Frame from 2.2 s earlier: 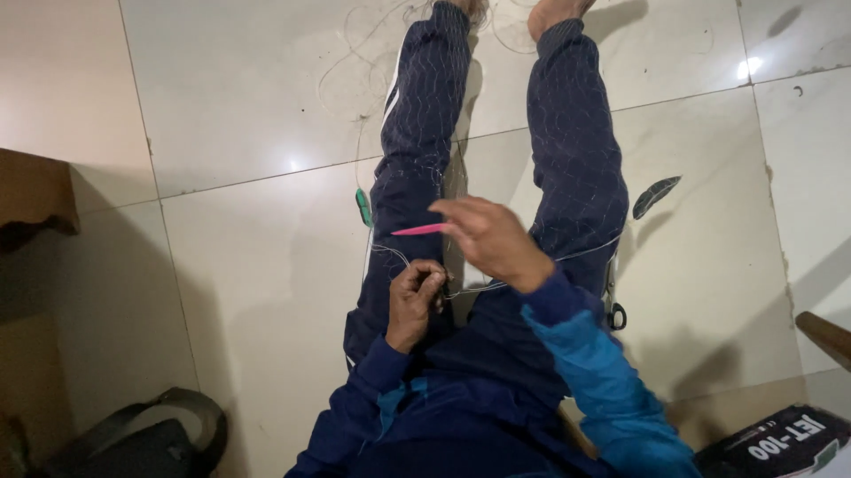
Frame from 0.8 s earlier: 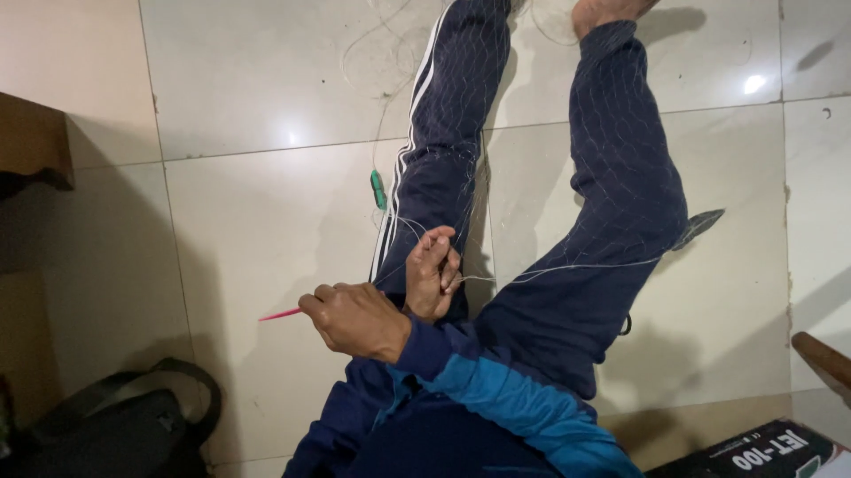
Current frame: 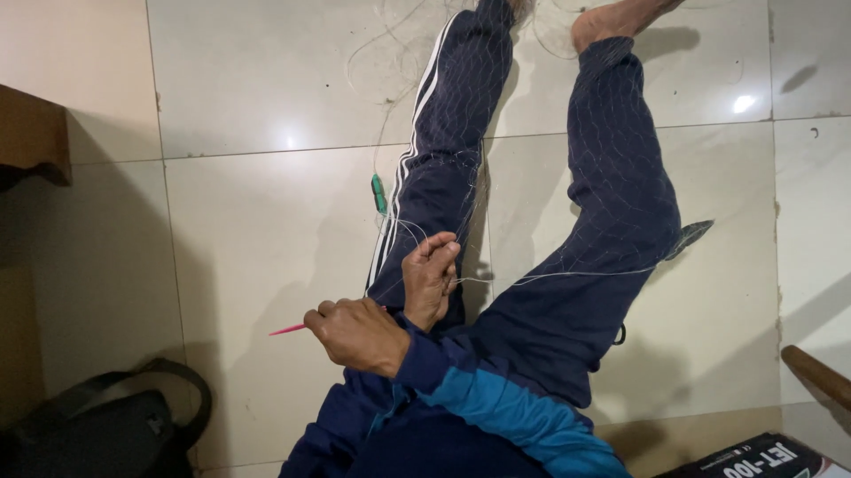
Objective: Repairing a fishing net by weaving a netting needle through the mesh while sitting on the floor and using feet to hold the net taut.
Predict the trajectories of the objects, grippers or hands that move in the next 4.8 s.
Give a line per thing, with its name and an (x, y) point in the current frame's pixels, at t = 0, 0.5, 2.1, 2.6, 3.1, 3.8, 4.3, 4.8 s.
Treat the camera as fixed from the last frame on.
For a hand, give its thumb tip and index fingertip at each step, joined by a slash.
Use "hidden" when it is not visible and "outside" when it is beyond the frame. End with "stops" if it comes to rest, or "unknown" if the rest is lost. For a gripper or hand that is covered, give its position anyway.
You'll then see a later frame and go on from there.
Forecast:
pink netting needle: (312, 324) (314, 323) (379, 372) (332, 369) (490, 200) (485, 218) (394, 356) (401, 334)
left hand: (455, 246)/(452, 238) (454, 242)/(453, 240) (467, 239)/(470, 237) (455, 250)/(456, 242) (433, 238)/(446, 240) (442, 238)/(455, 242) (441, 236)/(460, 235) (419, 236)/(442, 227)
right hand: (320, 322)/(324, 325) (317, 325)/(313, 324) (421, 324)/(424, 306) (344, 370)/(332, 367) (496, 202)/(482, 192) (486, 217)/(474, 216) (394, 330)/(385, 328) (425, 317)/(401, 322)

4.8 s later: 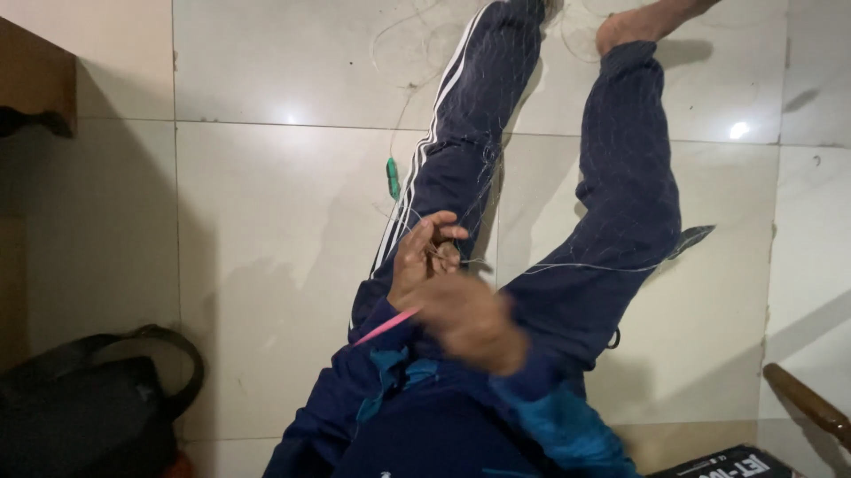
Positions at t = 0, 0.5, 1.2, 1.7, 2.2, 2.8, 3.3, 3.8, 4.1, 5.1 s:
pink netting needle: (410, 313) (497, 252) (491, 242) (475, 219) (518, 75) (473, 86) (371, 133) (511, 64) (486, 78) (417, 117)
left hand: (426, 221)/(449, 214) (421, 216)/(444, 204) (445, 227)/(455, 208) (471, 240)/(466, 219) (461, 240)/(454, 230) (458, 239)/(463, 233) (443, 252)/(448, 237) (448, 227)/(442, 216) (446, 227)/(434, 218) (451, 238)/(453, 229)
right hand: (434, 298)/(410, 301) (499, 255)/(492, 244) (490, 245)/(482, 227) (476, 224)/(466, 210) (514, 73)/(505, 69) (468, 92)/(458, 76) (382, 150)/(366, 143) (505, 82)/(496, 61) (479, 94)/(470, 71) (421, 127)/(406, 103)

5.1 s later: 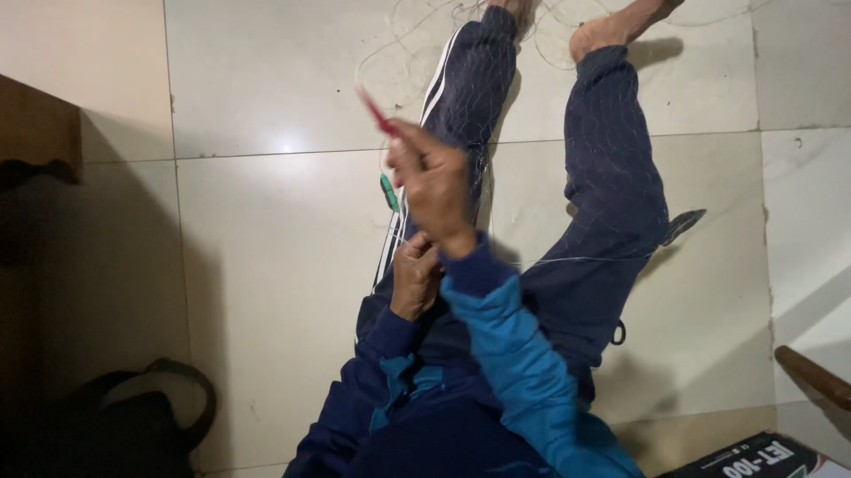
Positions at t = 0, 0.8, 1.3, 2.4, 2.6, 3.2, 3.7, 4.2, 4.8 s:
pink netting needle: (392, 131) (308, 209) (311, 222) (473, 239) (462, 238) (373, 374) (342, 320) (587, 153) (540, 103)
left hand: (443, 245)/(444, 235) (449, 240)/(448, 240) (453, 239)/(452, 239) (467, 248)/(463, 247) (473, 247)/(472, 247) (465, 253)/(465, 255) (445, 253)/(450, 253) (446, 249)/(444, 255) (448, 236)/(447, 241)
right hand: (397, 140)/(380, 119) (320, 213)/(310, 203) (327, 225)/(313, 219) (478, 236)/(471, 224) (462, 237)/(456, 231) (399, 359)/(376, 365) (355, 319)/(344, 316) (583, 162)/(581, 149) (534, 106)/(533, 95)

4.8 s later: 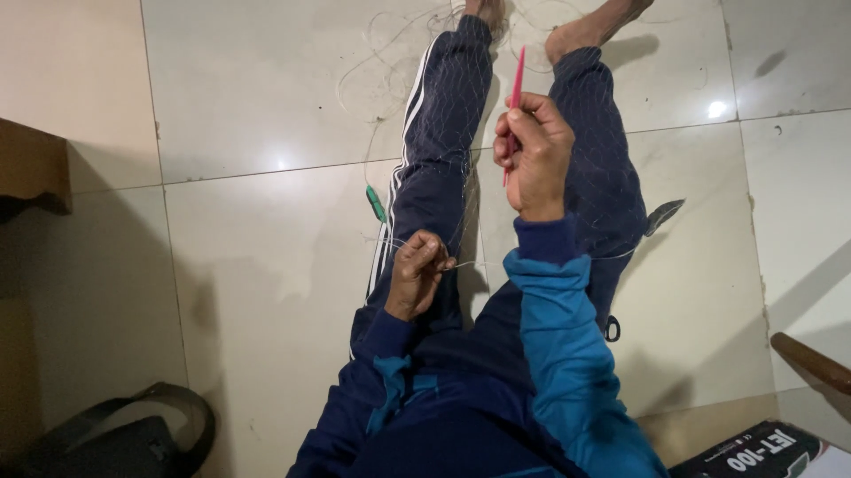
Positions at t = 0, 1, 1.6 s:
pink netting needle: (515, 109) (497, 249) (504, 266)
right hand: (509, 113)/(507, 102) (497, 252)/(487, 244) (506, 268)/(496, 260)

